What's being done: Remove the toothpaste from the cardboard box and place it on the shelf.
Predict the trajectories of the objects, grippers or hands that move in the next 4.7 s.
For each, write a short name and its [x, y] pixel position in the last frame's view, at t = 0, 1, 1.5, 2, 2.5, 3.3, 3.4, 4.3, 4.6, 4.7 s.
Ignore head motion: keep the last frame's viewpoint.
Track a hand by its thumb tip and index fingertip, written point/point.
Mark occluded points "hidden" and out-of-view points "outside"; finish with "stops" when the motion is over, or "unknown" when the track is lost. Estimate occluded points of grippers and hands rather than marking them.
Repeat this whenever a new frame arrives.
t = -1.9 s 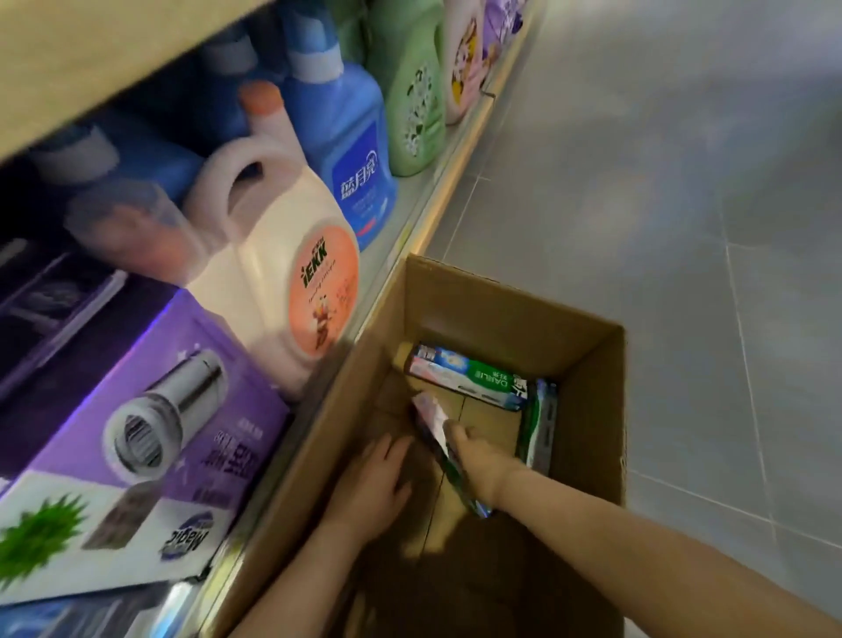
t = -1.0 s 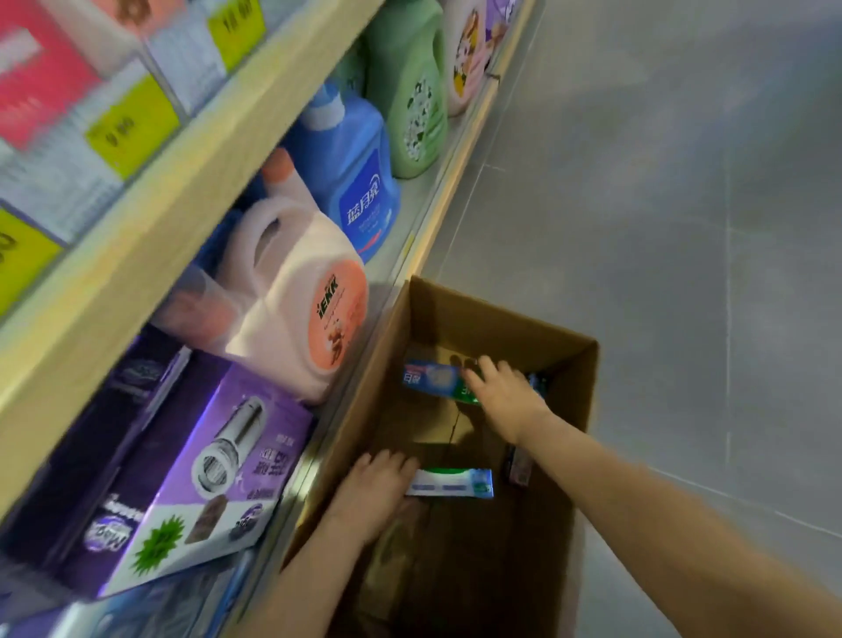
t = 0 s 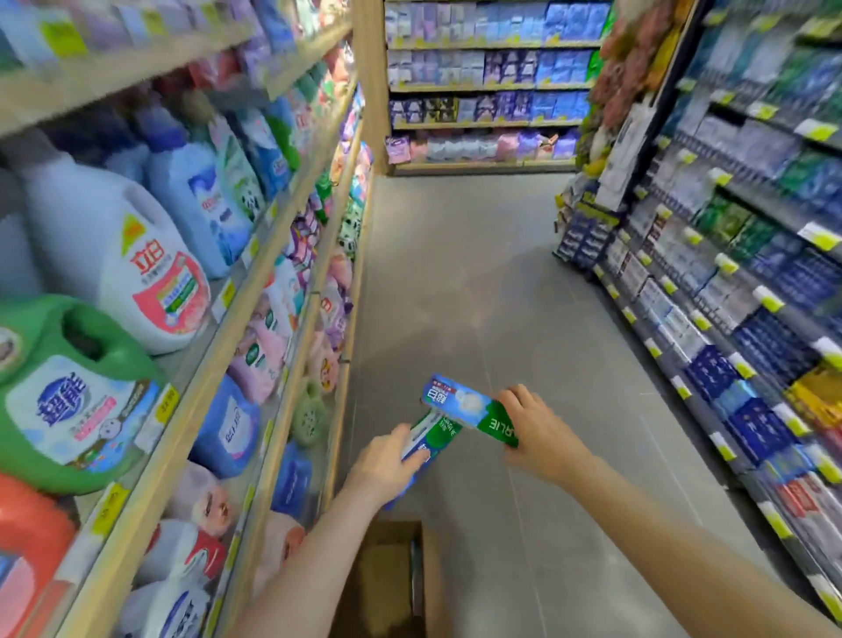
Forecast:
green and blue Darlie toothpaste box: [421, 451] [695, 234] [703, 131] [711, 116] [727, 90] [744, 62] [755, 56] [810, 9] [806, 13] [805, 16]
green and blue Darlie toothpaste box: [475, 410] [775, 211] [770, 132] [775, 99] [777, 82] [779, 67] [793, 59] outside stops
left hand: [426, 447]/[412, 433] [712, 225]/[699, 220] [703, 133]/[684, 141] [720, 106]/[695, 121] [735, 91]/[711, 96] [750, 59]/[728, 70] [758, 53]/[742, 66] [808, 7]/[800, 15] [804, 13]/[799, 18] [803, 16]/[799, 20]
right hand: [508, 443]/[496, 403] [773, 228]/[787, 183] [760, 131]/[787, 125] [770, 96]/outside [768, 78]/[818, 53] [790, 80]/[788, 53] [805, 76]/[801, 41] outside outside outside

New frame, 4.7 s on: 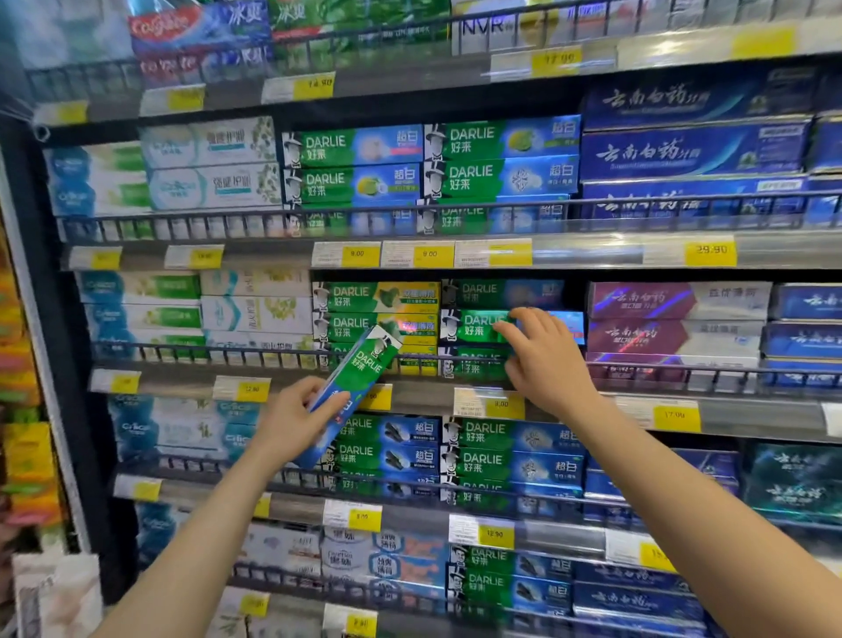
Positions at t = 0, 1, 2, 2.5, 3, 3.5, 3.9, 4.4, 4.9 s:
green and blue Darlie toothpaste box: [347, 392] [368, 389] [490, 405] [531, 449] [524, 349] [523, 389] [528, 386] [527, 356] [518, 300]
left hand: [345, 394]/[340, 399] [367, 391]/[362, 395] [471, 420]/[470, 412] [498, 391]/[496, 379] [463, 356]/[452, 337] [481, 390]/[491, 350] [476, 366]/[467, 382] [469, 339]/[466, 335] [463, 346]/[450, 307]
right hand: [522, 358]/[505, 327] [496, 350]/[498, 315] [529, 380]/[537, 339] [516, 384]/[514, 365] [523, 373]/[521, 318] [532, 387]/[515, 364] [542, 380]/[533, 353] [543, 385]/[517, 329] [535, 325]/[512, 301]

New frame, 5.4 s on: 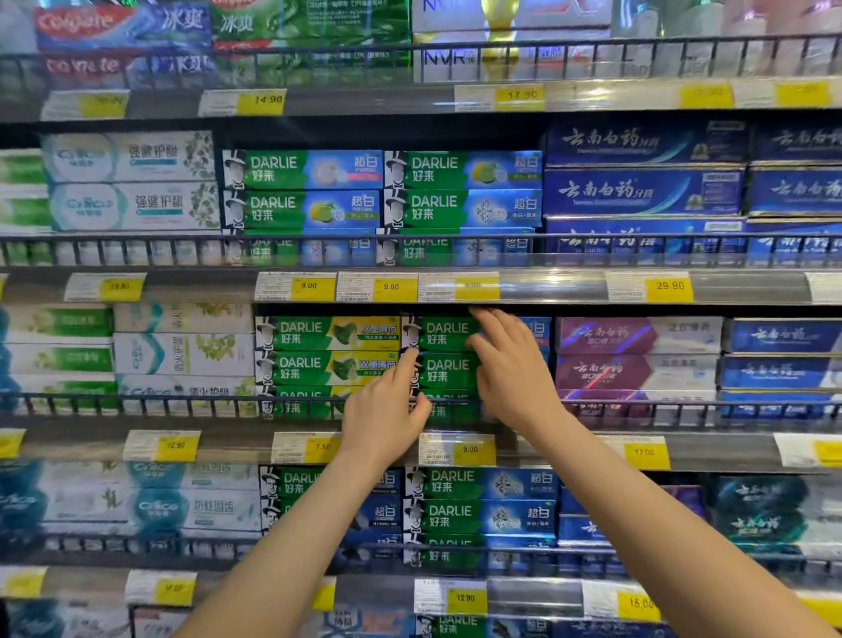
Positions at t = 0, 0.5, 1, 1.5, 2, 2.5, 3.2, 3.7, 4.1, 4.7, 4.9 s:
left hand: [425, 379]/[410, 330] [425, 380]/[412, 333] [425, 379]/[410, 332] [423, 379]/[410, 333] [424, 380]/[409, 330] [554, 511]/[547, 480] unknown
right hand: [490, 366]/[477, 348] [469, 372]/[465, 350] [457, 348]/[456, 350] [469, 363]/[474, 353] [486, 370]/[499, 360] [629, 548]/[632, 520] unknown

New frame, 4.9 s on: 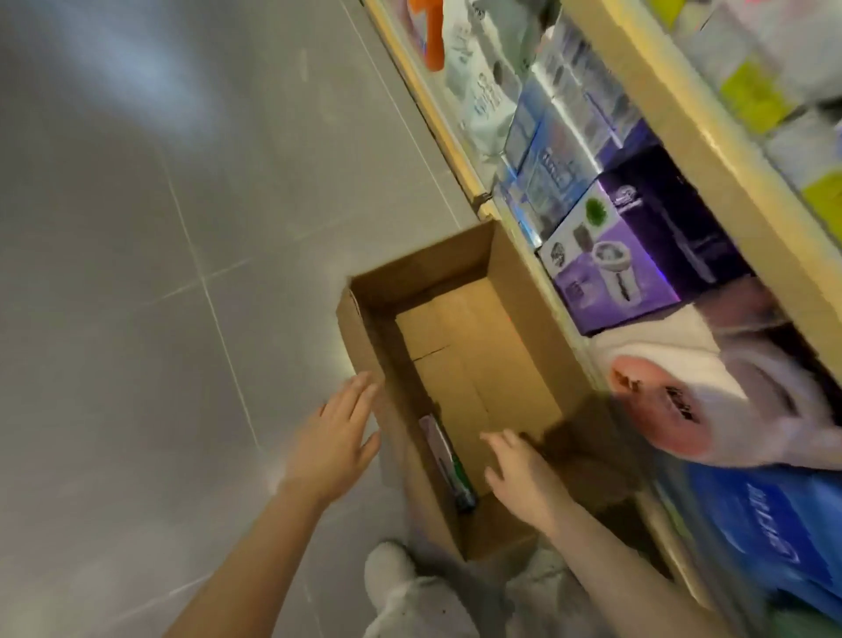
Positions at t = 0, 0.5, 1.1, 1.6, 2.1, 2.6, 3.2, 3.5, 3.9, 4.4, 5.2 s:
green and blue Darlie toothpaste box: [449, 463] [456, 449] [465, 414] [139, 545] hidden hidden hidden hidden hidden hidden hidden
left hand: [387, 420]/[376, 372] [407, 420]/[391, 376] [402, 423]/[385, 376] outside/[17, 552] unknown
right hand: [484, 458]/[477, 422] [453, 447]/[457, 412] [466, 432]/[470, 387] [131, 561]/[162, 364] unknown

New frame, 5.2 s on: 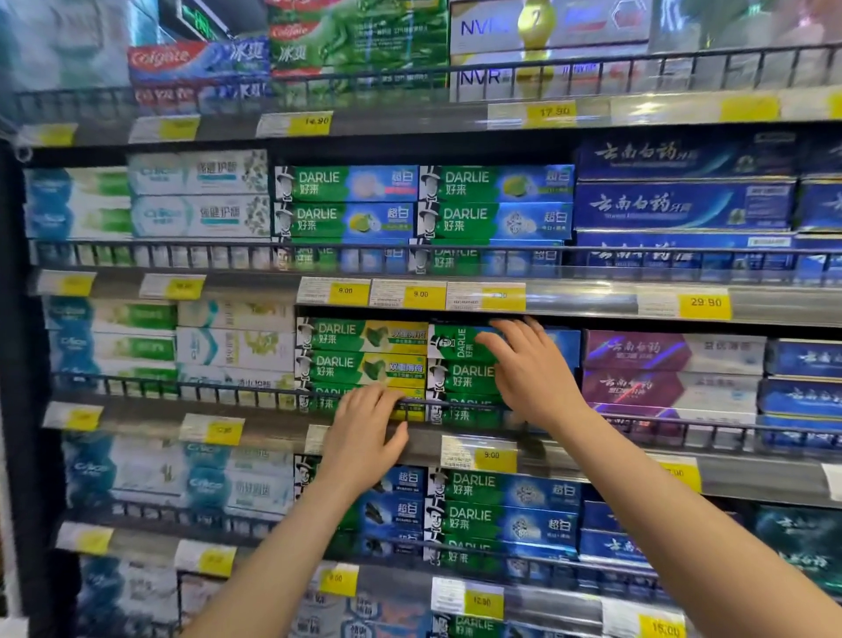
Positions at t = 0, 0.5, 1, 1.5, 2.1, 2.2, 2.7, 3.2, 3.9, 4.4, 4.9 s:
left hand: [405, 419]/[402, 391] [454, 401]/[450, 343] [471, 411]/[450, 354] [469, 404]/[448, 350] [410, 346]/[394, 300] [409, 345]/[393, 302] [456, 380]/[453, 333] [602, 397]/[586, 362] [603, 410]/[570, 387] [608, 407]/[574, 368] [655, 403]/[620, 350]
right hand: [511, 368]/[487, 337] [515, 387]/[499, 349] [532, 402]/[541, 357] [523, 404]/[532, 366] [448, 382]/[455, 344] [446, 382]/[455, 344] [505, 402]/[514, 363] [696, 429]/[707, 389] [735, 431]/[743, 397] [735, 425]/[748, 389] [692, 411]/[703, 365]

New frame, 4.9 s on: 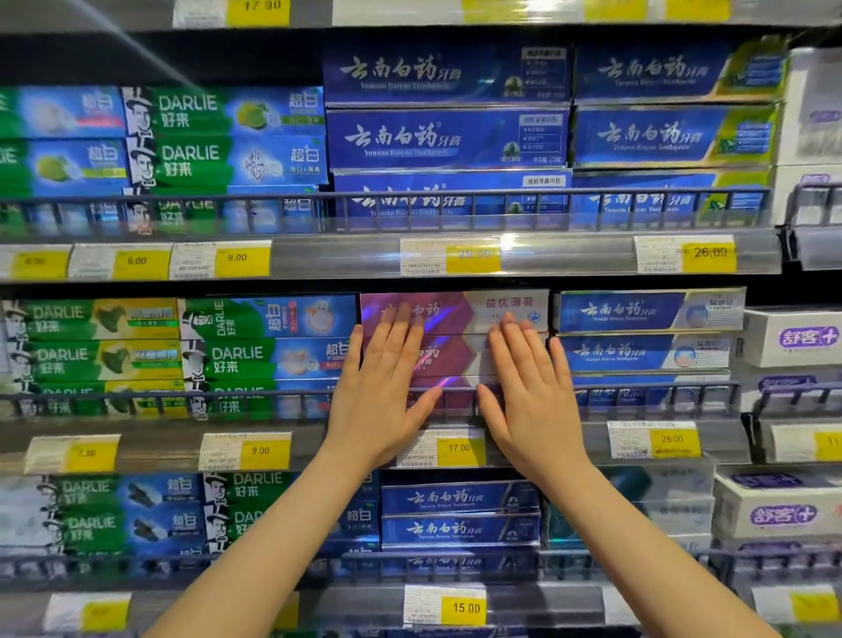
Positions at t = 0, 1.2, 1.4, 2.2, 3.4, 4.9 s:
left hand: [438, 373]/[410, 315] [630, 331]/[613, 286] [627, 327]/[619, 281] [654, 344]/[653, 291] [841, 350]/[804, 304] outside/[808, 297]
right hand: [481, 379]/[497, 326] [691, 379]/[702, 328] [688, 380]/[699, 330] [726, 398]/[730, 345] outside outside

